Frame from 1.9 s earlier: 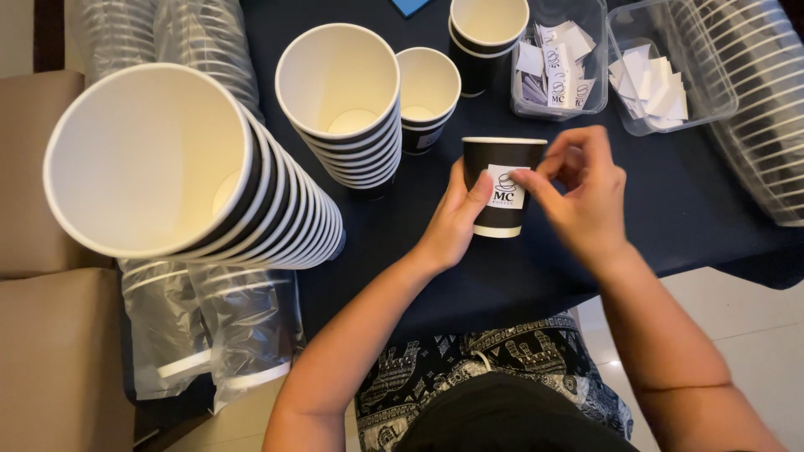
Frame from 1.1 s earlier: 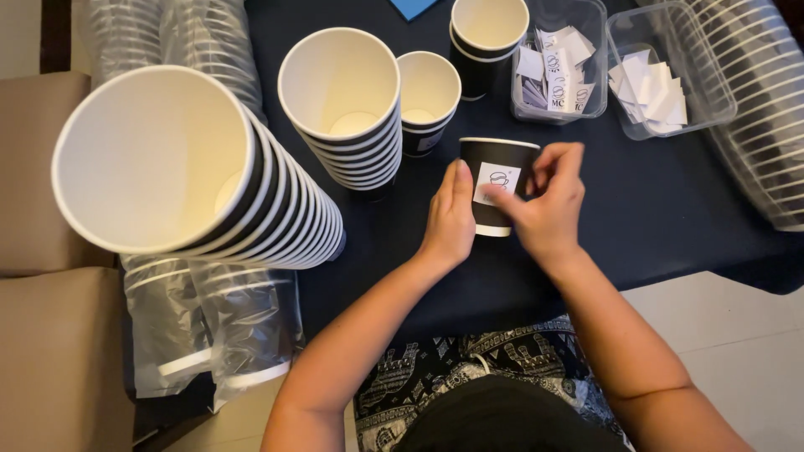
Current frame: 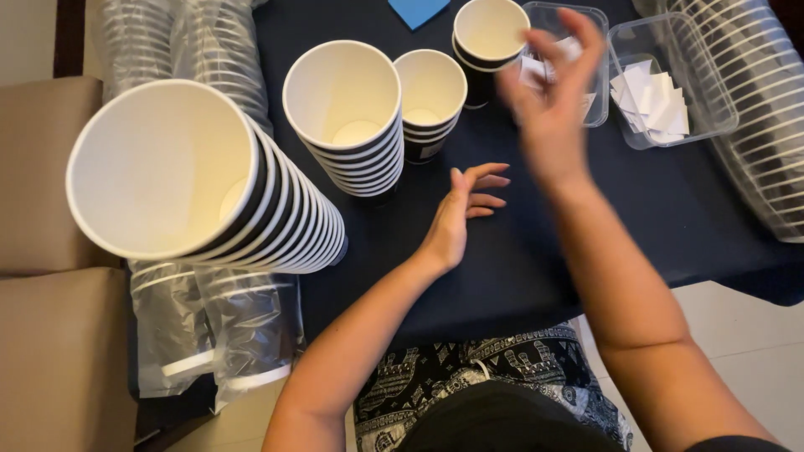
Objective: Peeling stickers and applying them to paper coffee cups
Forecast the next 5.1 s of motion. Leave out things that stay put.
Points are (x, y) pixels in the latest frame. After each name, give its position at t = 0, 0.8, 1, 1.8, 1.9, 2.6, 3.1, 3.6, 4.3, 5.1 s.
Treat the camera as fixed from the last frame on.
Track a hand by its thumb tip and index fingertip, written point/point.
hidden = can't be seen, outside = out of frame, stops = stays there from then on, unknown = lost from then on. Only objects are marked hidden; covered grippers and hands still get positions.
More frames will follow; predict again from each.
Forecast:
white MC logo sticker: hidden hidden (571, 58) (469, 167) (468, 166) (470, 166) (472, 165) (474, 164) (479, 167) (469, 163)
left hand: (451, 174)/(503, 168) (469, 171)/(514, 178) (491, 180)/(505, 170) (484, 175)/(473, 156) (484, 175)/(470, 156) (490, 178)/(470, 157) (494, 178)/(473, 155) (495, 177)/(475, 153) (503, 182)/(485, 158) (493, 184)/(476, 155)
right hand: (505, 74)/(525, 34) (546, 61)/(549, 61) (576, 59)/(576, 61) (495, 175)/(492, 169) (495, 176)/(492, 170) (498, 176)/(498, 167) (501, 177)/(503, 171) (501, 176)/(503, 171) (500, 179)/(503, 173) (495, 183)/(488, 177)

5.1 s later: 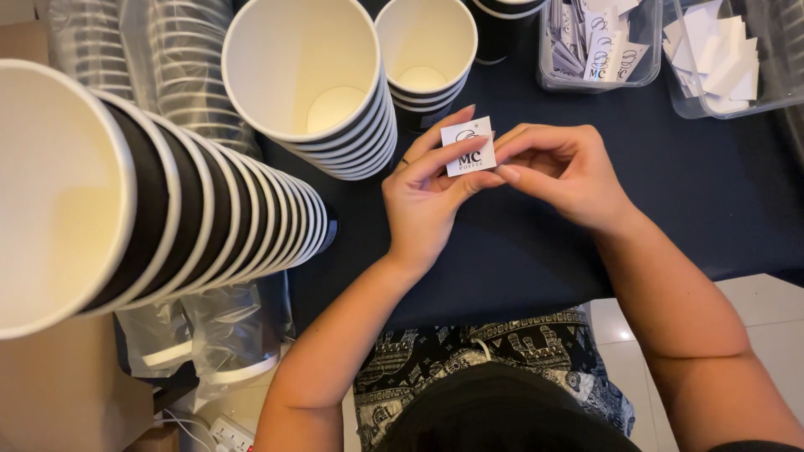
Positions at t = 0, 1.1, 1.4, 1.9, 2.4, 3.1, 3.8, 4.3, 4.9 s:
black paper cup: (500, 38) (500, 38) (500, 38) (500, 38) (500, 38) (500, 38) (497, 21) (499, 204) (504, 174)
black paper cup: (509, 6) (509, 6) (509, 6) (509, 6) (509, 6) (509, 6) outside (536, 159) (494, 11)
white MC logo sticker: (469, 147) (471, 148) (474, 151) (509, 174) (516, 157) (560, 76) (555, 51) (549, 29) (588, 98)
white sticker backing paper: hidden hidden hidden (519, 179) (734, 48) hidden hidden hidden hidden
left hand: (495, 175)/(477, 138) (484, 158)/(484, 138) (500, 169)/(492, 142) (518, 181)/(509, 178) (489, 168)/(490, 164) (487, 191)/(484, 146) (486, 174)/(491, 140) (531, 230)/(492, 142) (490, 169)/(498, 130)
right hand: (498, 171)/(491, 163) (497, 170)/(492, 166) (497, 175)/(494, 172) (532, 194)/(527, 191) (756, 70)/(755, 100) (577, 77)/(595, 72) outside (493, 177)/(586, 37) (470, 44)/outside

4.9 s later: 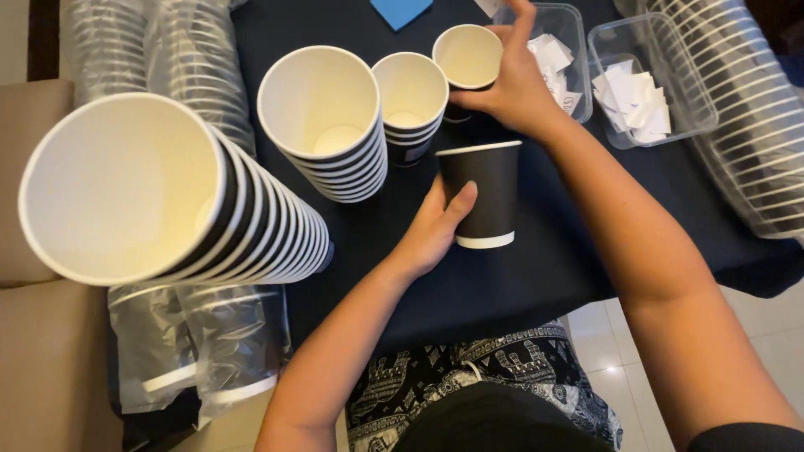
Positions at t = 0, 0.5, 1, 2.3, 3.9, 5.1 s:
black paper cup: (482, 195) (490, 191) (487, 203) (489, 199) (451, 37) (411, 83)
white MC logo sticker: (541, 127) (565, 162) (523, 190) (497, 206) hidden hidden
left hand: (471, 189)/(474, 160) (446, 173)/(479, 163) (474, 180)/(482, 171) (472, 195)/(474, 160) (431, 174)/(455, 157) (462, 178)/(472, 163)
right hand: (446, 94)/(508, 6) (577, 148)/(565, 162) (534, 182)/(530, 183) (499, 200)/(506, 193) (405, 79)/outside (581, 73)/(576, 73)

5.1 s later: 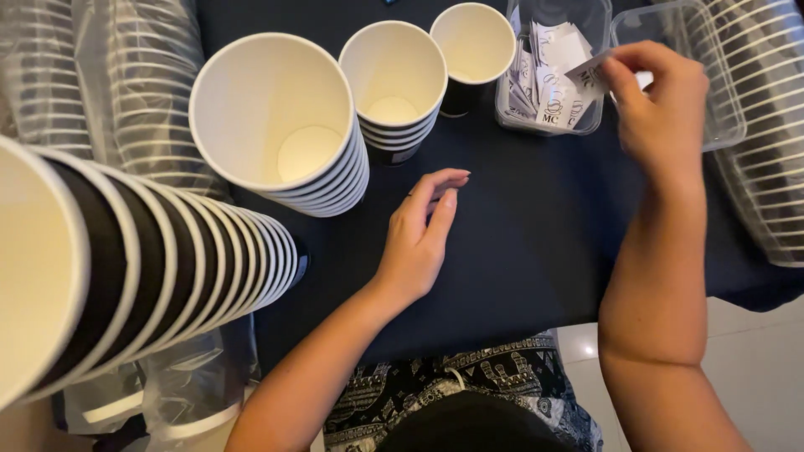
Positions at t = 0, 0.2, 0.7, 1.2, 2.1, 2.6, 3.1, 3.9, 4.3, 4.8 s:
black paper cup: (471, 56) (471, 56) (471, 56) (471, 56) (471, 56) (471, 56) (471, 56) (471, 56) (471, 56) (507, 57)
white MC logo sticker: (589, 77) (494, 182) (440, 180) (435, 179) (437, 178) (437, 177) (462, 193) (475, 175) (532, 73) outside
white sticker backing paper: hidden hidden hidden hidden hidden hidden (472, 188) (659, 93) hidden hidden
left hand: (452, 195)/(465, 176) (474, 210)/(459, 184) (452, 200)/(446, 174) (452, 198)/(442, 173) (452, 197)/(441, 171) (453, 197)/(442, 171) (459, 195)/(459, 186) (464, 210)/(440, 175) (465, 235)/(448, 191) (469, 222)/(454, 177)
right hand: (599, 71)/(593, 72) (493, 167)/(502, 150) (466, 206)/(461, 203) (468, 197)/(465, 193) (468, 194)/(465, 196) (468, 194)/(467, 195) (470, 202)/(471, 200) (571, 138)/(558, 144) (554, 72)/(562, 79) (492, 76)/(546, 2)

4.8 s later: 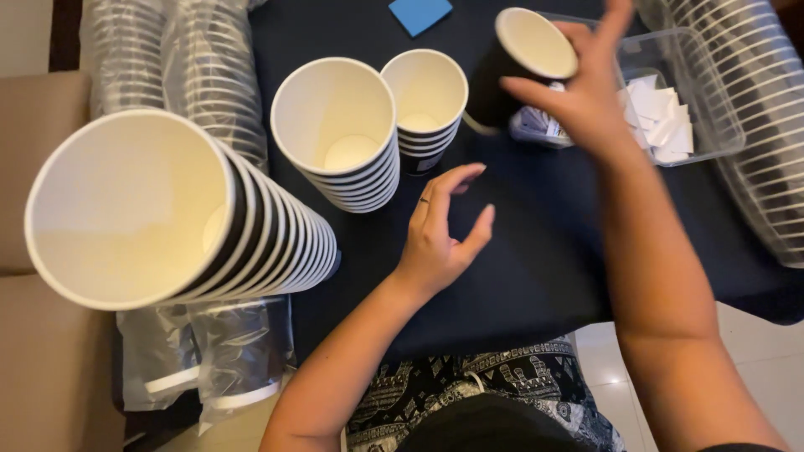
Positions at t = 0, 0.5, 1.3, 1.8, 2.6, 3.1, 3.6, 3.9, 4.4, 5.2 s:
black paper cup: (518, 69) (518, 187) (487, 197) (489, 196) (491, 198) (488, 198) (490, 203) (483, 202) (484, 201) (570, 28)
white MC logo sticker: (568, 21) (556, 42) (531, 187) (510, 207) (505, 204) (490, 198) (500, 214) (491, 201) (491, 201) (543, 67)
left hand: (488, 209)/(475, 169) (517, 246)/(480, 169) (474, 203)/(470, 165) (466, 199)/(472, 164) (489, 210)/(473, 165) (453, 189)/(470, 172) (463, 198)/(460, 167) (444, 189)/(461, 166) (441, 195)/(457, 174) (448, 193)/(470, 168)
right hand: (505, 87)/(550, 25) (527, 224)/(572, 77) (558, 172)/(559, 167) (519, 188)/(535, 193) (512, 190)/(533, 194) (497, 190)/(550, 176) (489, 189)/(534, 200) (477, 188)/(517, 202) (488, 206)/(526, 222) (592, 27)/outside

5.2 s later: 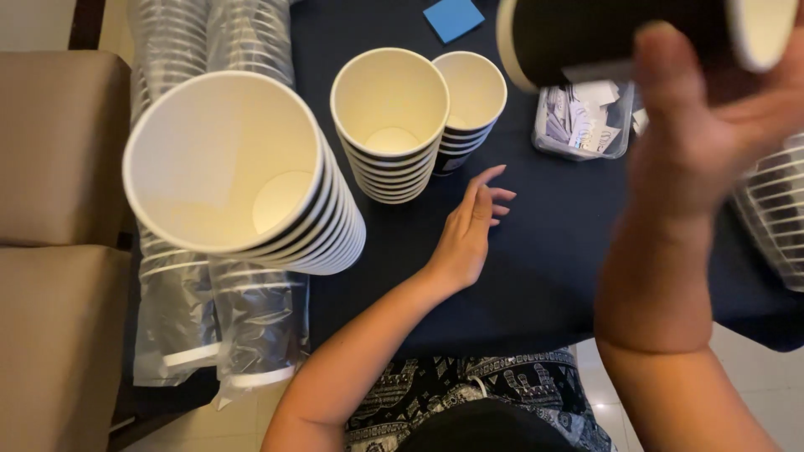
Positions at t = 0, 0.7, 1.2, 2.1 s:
black paper cup: (634, 35) (473, 82) (457, 91) hidden
left hand: (483, 191)/(502, 170) (510, 205)/(524, 208) (519, 244)/(522, 244) (513, 236)/(511, 239)
right hand: (651, 38)/outside (490, 138)/(546, 21) (429, 181)/(445, 123) unknown

